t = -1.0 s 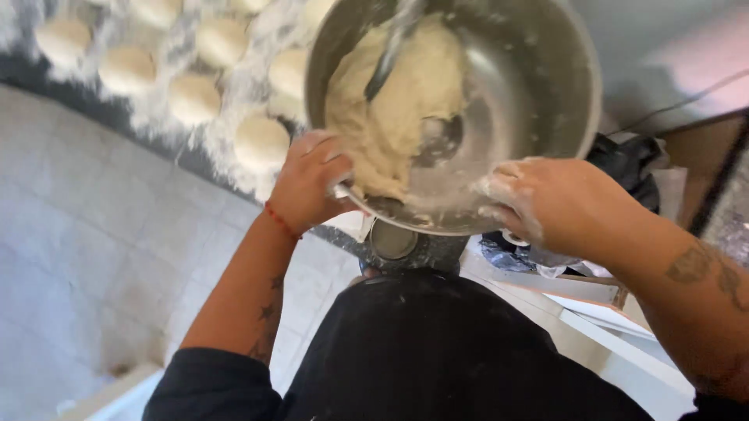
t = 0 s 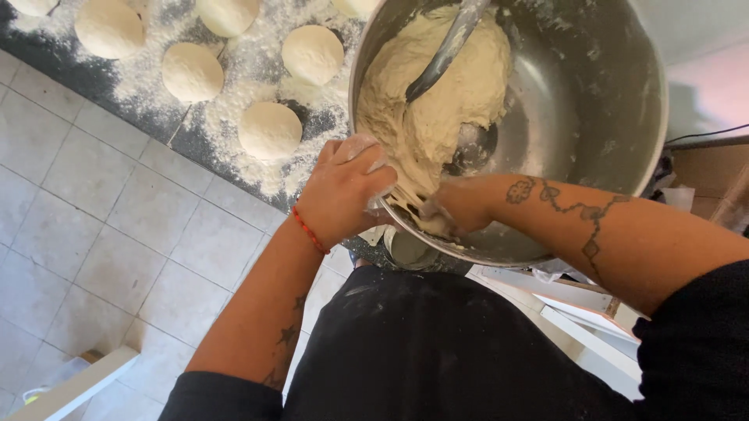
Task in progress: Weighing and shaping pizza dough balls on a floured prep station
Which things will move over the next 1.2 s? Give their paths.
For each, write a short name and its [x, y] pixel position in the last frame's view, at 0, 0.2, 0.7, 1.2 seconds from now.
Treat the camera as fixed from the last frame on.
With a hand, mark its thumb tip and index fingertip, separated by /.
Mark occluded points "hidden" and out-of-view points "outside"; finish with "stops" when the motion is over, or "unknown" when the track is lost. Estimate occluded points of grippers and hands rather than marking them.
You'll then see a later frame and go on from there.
small piece of dough: [431, 214] [467, 229] outside outside
left hand: [398, 221]/[385, 185] [402, 222]/[388, 185] [378, 208]/[388, 175] [367, 208]/[358, 186]
right hand: [454, 232]/[435, 224] [477, 240]/[457, 224] outside outside

